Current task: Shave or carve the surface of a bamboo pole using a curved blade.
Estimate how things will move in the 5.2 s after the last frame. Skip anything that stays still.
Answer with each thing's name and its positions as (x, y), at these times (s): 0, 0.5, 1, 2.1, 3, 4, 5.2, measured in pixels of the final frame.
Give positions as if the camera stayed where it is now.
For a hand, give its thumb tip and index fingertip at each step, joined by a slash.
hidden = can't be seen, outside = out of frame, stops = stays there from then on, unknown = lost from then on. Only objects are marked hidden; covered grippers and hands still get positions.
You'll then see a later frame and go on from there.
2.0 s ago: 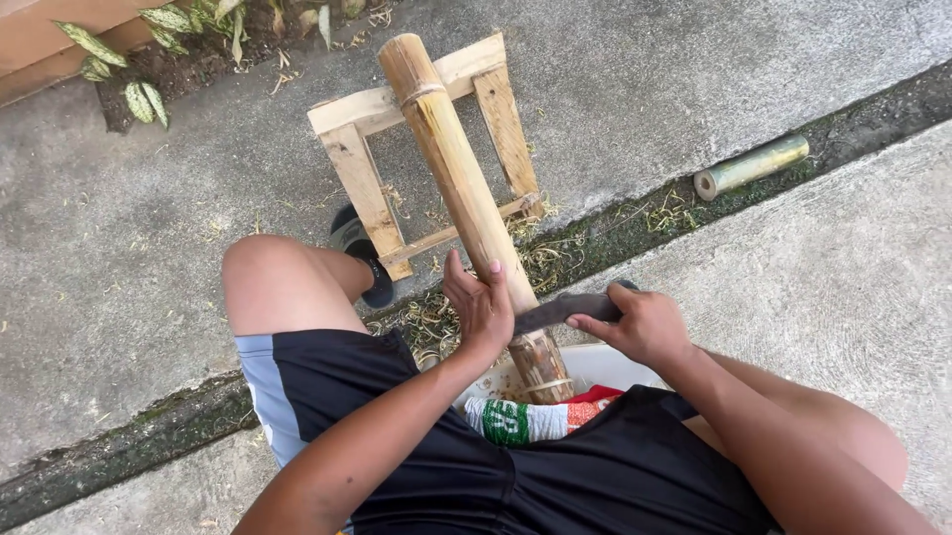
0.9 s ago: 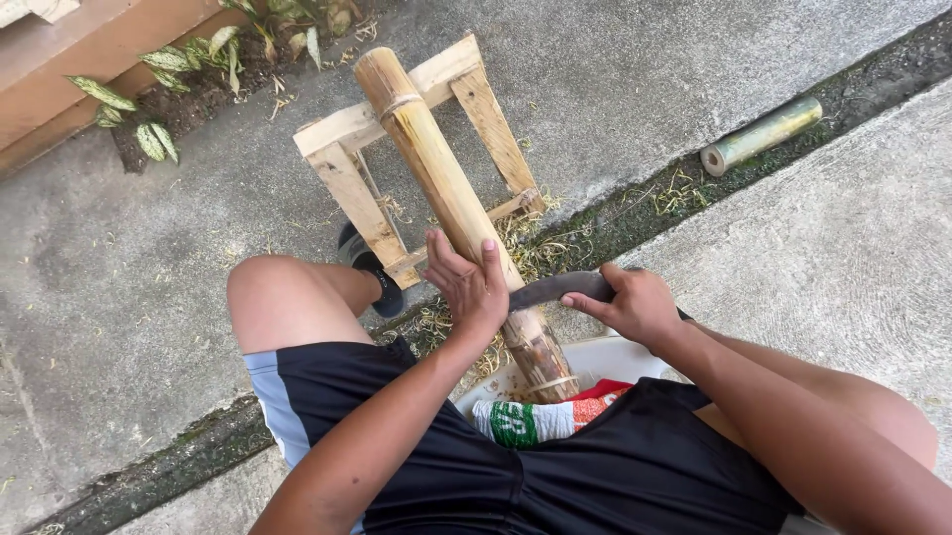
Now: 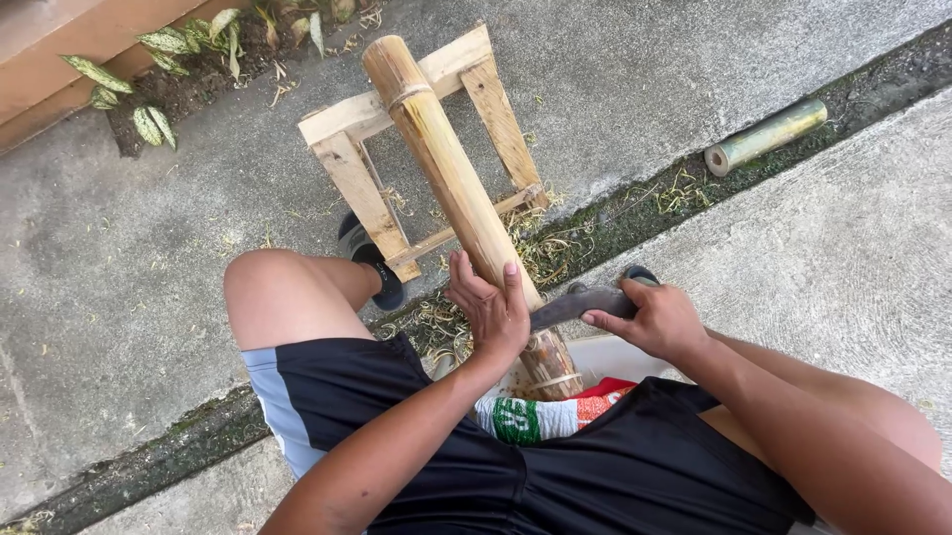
curved-blade knife: (599, 300) (575, 289) (587, 311) (590, 316) (590, 315) (584, 266) (583, 173)
left hand: (513, 268)/(462, 251) (478, 237)/(432, 218) (500, 269)/(455, 245) (504, 272)/(456, 249) (499, 280)/(458, 259) (452, 226)/(424, 209) (391, 94)/(396, 102)
right hand: (587, 321)/(631, 312) (559, 306)/(607, 306) (576, 328)/(626, 324) (577, 333)/(626, 328) (577, 332)/(621, 321) (572, 284)/(618, 293) (587, 193)/(610, 221)

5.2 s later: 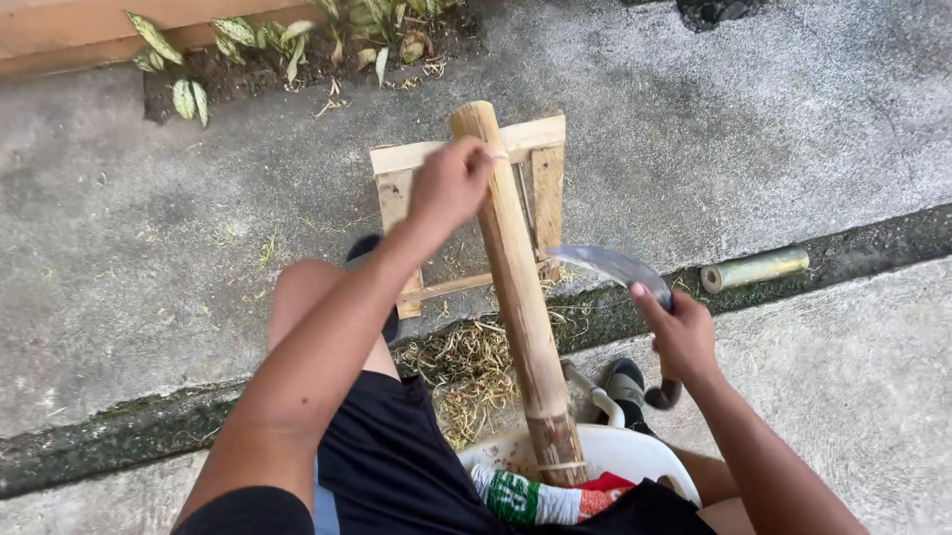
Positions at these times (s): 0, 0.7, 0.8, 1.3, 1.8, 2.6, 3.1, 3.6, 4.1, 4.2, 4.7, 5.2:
curved-blade knife: (635, 273) (549, 157) (549, 158) (550, 161) (548, 159) (546, 158) (550, 168) (561, 197) (542, 157) (543, 160) (546, 166) (552, 178)
left hand: (488, 159)/(487, 166) (473, 159)/(459, 162) (476, 160)/(459, 164) (474, 162)/(458, 169) (475, 162)/(459, 169) (474, 163)/(458, 169) (477, 175)/(462, 182) (487, 204)/(474, 212) (470, 162)/(455, 169) (472, 165)/(457, 173) (474, 172)/(460, 178) (479, 184)/(465, 194)
right hand: (637, 293)/(649, 322) (541, 174)/(581, 195) (542, 176)/(581, 196) (542, 181)/(578, 199) (540, 178)/(575, 197) (538, 175)/(573, 196) (542, 186)/(576, 204) (556, 216)/(592, 235) (537, 176)/(577, 195) (539, 178)/(575, 197) (541, 185)/(580, 203) (548, 198)/(583, 218)

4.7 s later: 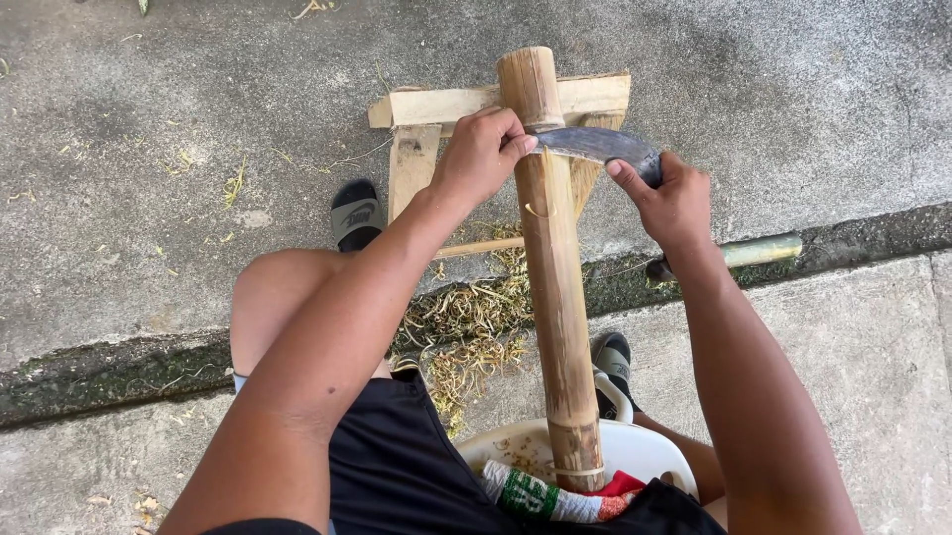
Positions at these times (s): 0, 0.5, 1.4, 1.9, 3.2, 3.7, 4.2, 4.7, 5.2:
curved-blade knife: (623, 149) (626, 165) (613, 153) (605, 108) (620, 197) (634, 299) (614, 342) (577, 142) (571, 80)
left hand: (534, 141)/(515, 145) (537, 157)/(517, 165) (524, 140)/(508, 148) (513, 104)/(497, 111) (528, 188)/(517, 193) (540, 296)/(532, 302) (549, 296)/(529, 318) (520, 74)/(506, 99) (523, 49)/(511, 94)
right hand: (608, 169)/(646, 196) (612, 185)/(643, 213) (601, 172)/(645, 203) (593, 134)/(642, 159) (607, 217)/(656, 240) (621, 317)/(657, 331) (608, 360)/(644, 374) (571, 144)/(615, 163) (560, 84)/(619, 94)

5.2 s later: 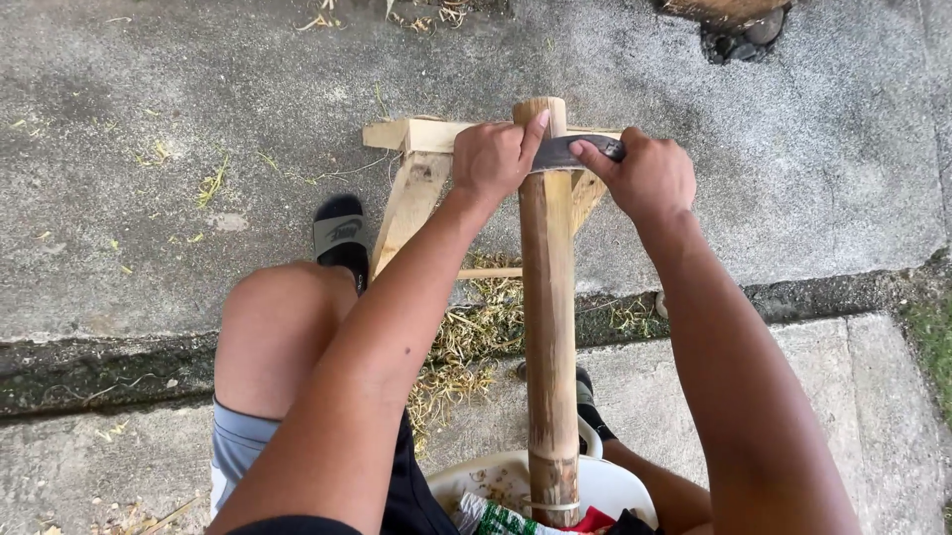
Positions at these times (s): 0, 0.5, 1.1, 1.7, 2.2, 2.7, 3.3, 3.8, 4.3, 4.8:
curved-blade knife: (583, 150) (582, 158) (578, 206) (583, 267) (588, 322) (595, 374) (594, 451) (588, 488) (583, 283) (581, 250)
left hand: (544, 117)/(523, 154) (539, 121)/(515, 164) (531, 173)/(513, 215) (538, 234)/(516, 268) (541, 289)/(520, 315) (550, 338)/(527, 363) (551, 415)/(527, 434) (548, 454)/(524, 487) (552, 246)/(519, 277) (543, 210)/(515, 248)
right hand: (572, 153)/(624, 170) (572, 161)/(620, 177) (565, 212)/(616, 229) (570, 273)/(616, 288) (577, 328)/(620, 339) (586, 383)/(628, 391) (588, 459)/(630, 468) (586, 498)/(628, 499) (577, 290)/(615, 307) (572, 253)/(613, 275)

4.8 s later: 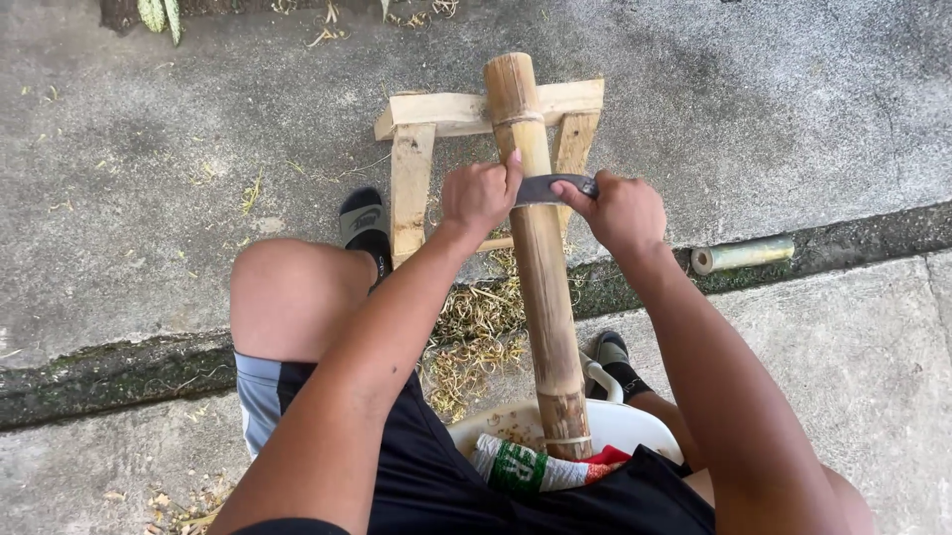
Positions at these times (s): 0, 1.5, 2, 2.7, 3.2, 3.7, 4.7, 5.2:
curved-blade knife: (564, 187) (594, 292) (603, 376) (581, 237) (591, 272) (605, 343) (586, 279) (602, 364)
left hand: (519, 153)/(503, 197) (548, 262)/(530, 292) (553, 345)/(537, 384) (539, 201)/(516, 240) (546, 241)/(528, 274) (558, 314)/(543, 350) (538, 247)/(525, 285) (552, 337)/(537, 375)
right hand: (554, 190)/(601, 208) (584, 299)/(630, 309) (596, 383)/(637, 389) (574, 241)/(615, 255) (583, 278)/(625, 289) (599, 352)/(634, 357) (577, 287)/(622, 296) (595, 373)/(635, 380)

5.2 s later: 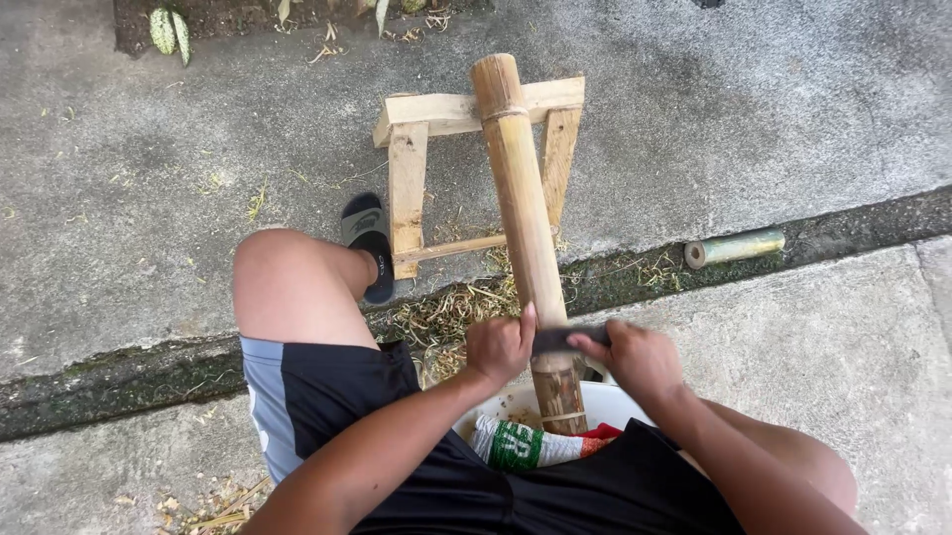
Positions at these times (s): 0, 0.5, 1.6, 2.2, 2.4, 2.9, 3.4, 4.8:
curved-blade knife: (580, 337) (565, 269) (571, 294) (579, 347) (571, 343) (518, 132) (511, 82) (513, 88)
left hand: (531, 312)/(519, 352) (518, 236)/(509, 272) (526, 264)/(516, 300) (537, 316)/(523, 353) (527, 313)/(514, 353) (468, 103)/(468, 150) (468, 68)/(461, 111) (466, 50)/(469, 96)
right hand: (574, 346)/(614, 353) (556, 274)/(601, 283) (564, 301)/(607, 307) (574, 354)/(617, 359) (564, 348)/(605, 354) (505, 135)/(555, 145) (502, 92)/(553, 99) (495, 93)/(552, 108)

